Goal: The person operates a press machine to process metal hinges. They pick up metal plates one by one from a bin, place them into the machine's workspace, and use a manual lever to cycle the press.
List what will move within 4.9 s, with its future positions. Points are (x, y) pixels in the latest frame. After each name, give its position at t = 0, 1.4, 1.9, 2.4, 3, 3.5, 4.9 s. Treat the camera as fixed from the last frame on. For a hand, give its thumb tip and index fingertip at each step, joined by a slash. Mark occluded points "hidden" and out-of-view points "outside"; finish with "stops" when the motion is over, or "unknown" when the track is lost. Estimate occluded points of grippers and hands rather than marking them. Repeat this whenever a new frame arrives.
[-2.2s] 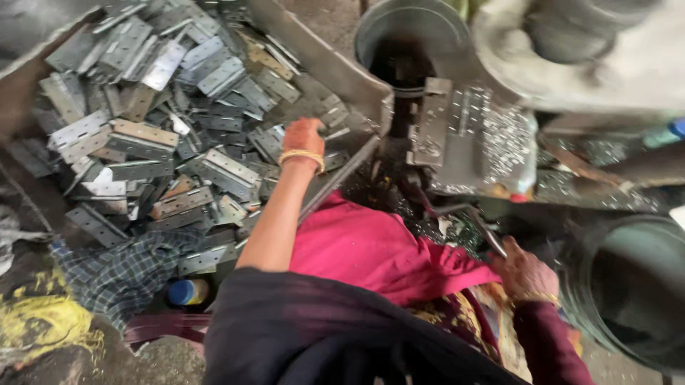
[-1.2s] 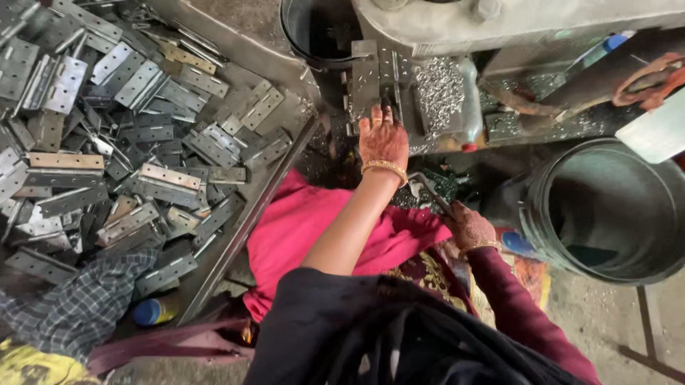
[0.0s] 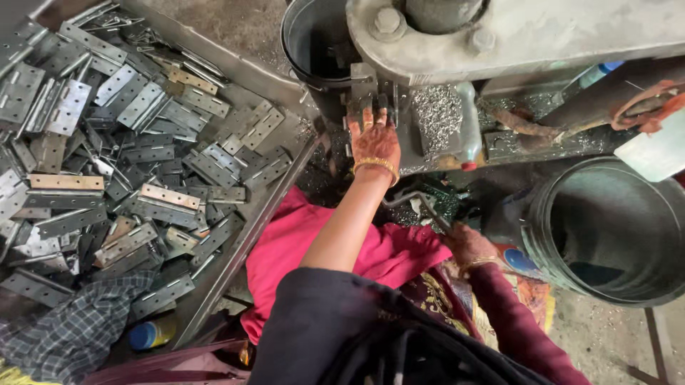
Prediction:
steel hinge: (390, 103) (400, 128) (397, 115) (395, 97) (403, 88) (403, 88) hidden
steel hinge: (246, 122) (246, 122) (246, 122) (246, 122) (246, 122) (247, 120) (397, 125)
left hand: (389, 132)/(390, 116) (402, 157)/(396, 151) (399, 148)/(394, 142) (399, 134)/(396, 126) (386, 129)/(384, 105) (264, 134)/(245, 116) (394, 144)/(390, 135)
right hand: (441, 236)/(453, 232) (450, 223)/(463, 216) (450, 237)/(465, 234) (442, 233)/(455, 231) (447, 240)/(449, 233) (450, 231)/(464, 221) (441, 235)/(452, 227)

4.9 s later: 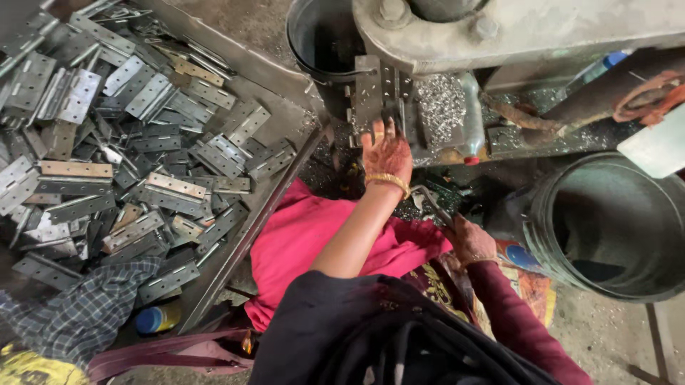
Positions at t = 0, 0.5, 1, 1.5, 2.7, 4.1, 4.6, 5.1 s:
steel hinge: (397, 115) (395, 118) (398, 105) (396, 86) (409, 137) (396, 94) (394, 88) (401, 87)
left hand: (396, 136)/(393, 128) (395, 144)/(395, 134) (398, 127)/(394, 120) (396, 110)/(392, 97) (401, 158)/(396, 148) (399, 122)/(395, 117) (396, 118)/(395, 105) (267, 171)/(264, 148)
right hand: (444, 228)/(455, 220) (443, 235)/(453, 232) (444, 231)/(460, 230) (442, 228)/(456, 227) (455, 224)/(465, 209) (442, 230)/(455, 225) (442, 233)/(452, 228) (451, 233)/(465, 226)

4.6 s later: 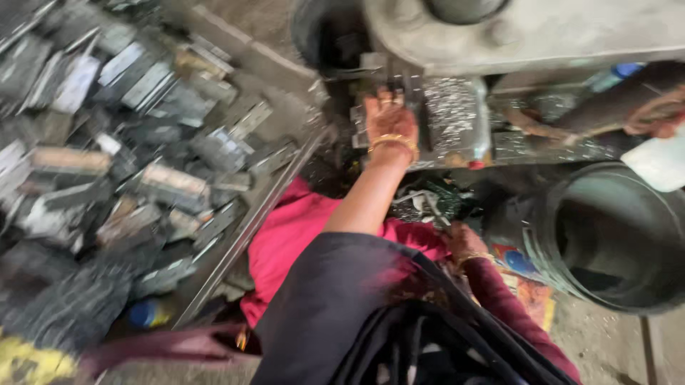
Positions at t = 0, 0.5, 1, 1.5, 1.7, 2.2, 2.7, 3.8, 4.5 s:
steel hinge: (274, 157) (274, 157) (285, 142) (354, 134) (411, 133) (414, 120) (404, 107) (428, 152) (409, 119)
left hand: (404, 117)/(403, 103) (271, 163)/(269, 140) (280, 148)/(278, 126) (350, 151)/(348, 146) (417, 159)/(416, 147) (406, 145)/(404, 142) (402, 138)/(399, 135) (419, 161)/(420, 148) (408, 146)/(404, 143)
right hand: (442, 233)/(453, 229) (451, 234)/(465, 228) (452, 230)/(463, 227) (445, 233)/(456, 221) (446, 235)/(458, 225) (448, 236)/(459, 231) (447, 236)/(459, 232) (449, 226)/(465, 210) (449, 227)/(463, 226)

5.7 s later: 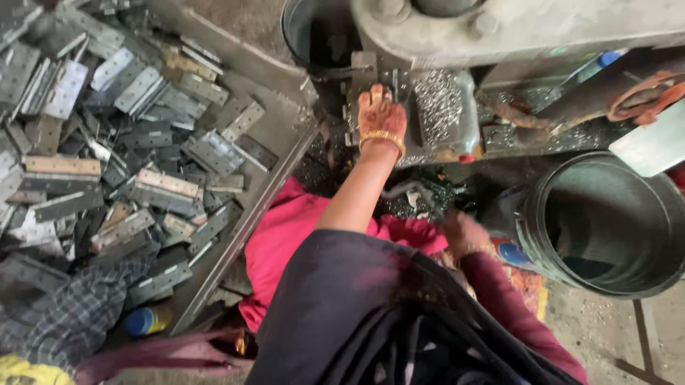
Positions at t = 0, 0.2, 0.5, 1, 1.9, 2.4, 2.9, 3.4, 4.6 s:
bent metal press lever: (416, 186) (421, 182) (426, 190) (432, 184) (433, 180) (424, 178) (418, 178) (420, 182) (432, 167)
steel hinge: (393, 88) (397, 81) (404, 80) (407, 73) (407, 73) hidden hidden hidden hidden
steel hinge: (242, 119) (242, 119) (242, 119) (246, 107) (409, 119) (399, 94) (398, 88) (397, 79) (410, 106)
left hand: (395, 115)/(391, 115) (393, 115)/(390, 114) (396, 110)/(396, 106) (243, 119)/(230, 102) (415, 149)/(412, 140) (401, 129)/(398, 127) (396, 115)/(393, 112) (399, 110)/(397, 98) (404, 141)/(400, 134)
right hand: (439, 225)/(450, 223) (436, 222)/(450, 222) (438, 225)/(452, 224) (446, 226)/(461, 225) (456, 216)/(466, 203) (452, 221)/(459, 216) (445, 222)/(458, 220) (439, 221)/(454, 223) (440, 199)/(465, 194)

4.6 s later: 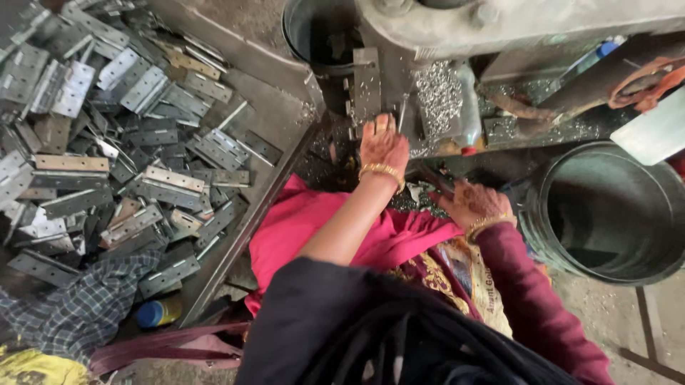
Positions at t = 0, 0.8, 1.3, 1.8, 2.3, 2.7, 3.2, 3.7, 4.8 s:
bent metal press lever: (426, 171) (416, 190) (418, 180) (415, 178) (423, 189) (427, 193) (422, 184) stops
steel hinge: (400, 113) (389, 115) (394, 91) (388, 81) (397, 83) (397, 83) (397, 83) (397, 83) hidden
steel hinge: (218, 150) (218, 150) (218, 150) (218, 150) (218, 150) (210, 155) (203, 159) (340, 136) (390, 104)
left hand: (397, 147)/(393, 141) (390, 150)/(387, 143) (393, 122)/(389, 121) (389, 124)/(386, 117) (389, 122)/(387, 105) (245, 153)/(230, 132) (230, 169)/(215, 158) (348, 160)/(352, 149) (394, 135)/(391, 124)
right hand: (434, 202)/(459, 196) (438, 226)/(449, 222) (440, 224)/(454, 223) (435, 219)/(447, 217) (434, 220)/(446, 220) (442, 231)/(455, 228) (439, 224)/(452, 219) (437, 225)/(450, 222) (433, 225)/(450, 227)

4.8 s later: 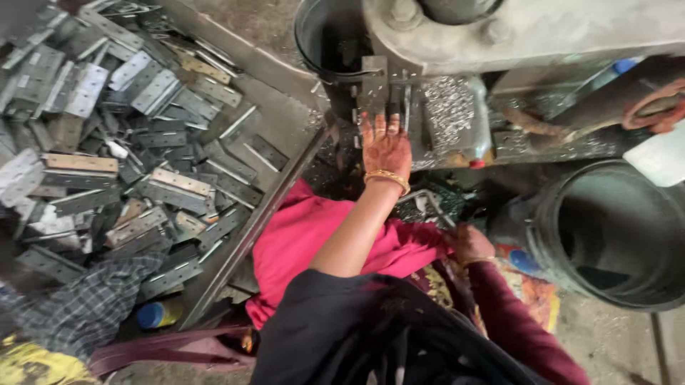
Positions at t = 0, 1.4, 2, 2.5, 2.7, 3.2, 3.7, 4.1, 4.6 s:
bent metal press lever: (428, 194) (431, 182) (432, 186) (427, 192) (426, 190) (426, 178) (426, 192) (426, 195) (434, 190)
steel hinge: (404, 109) (418, 102) (404, 119) (406, 116) (405, 114) (406, 85) (403, 87) stops
left hand: (404, 139)/(400, 128) (426, 134)/(425, 119) (405, 150)/(398, 145) (401, 142)/(400, 135) (406, 138)/(403, 133) (402, 121)/(399, 116) (405, 115)/(401, 102) (297, 145)/(283, 130) (255, 169)/(252, 152)
right hand: (439, 231)/(455, 233) (446, 219)/(466, 198) (449, 221)/(467, 214) (445, 232)/(458, 232) (450, 231)/(463, 231) (452, 229)/(464, 230) (448, 240)/(454, 226) (443, 237)/(455, 233) (454, 234)/(467, 230)

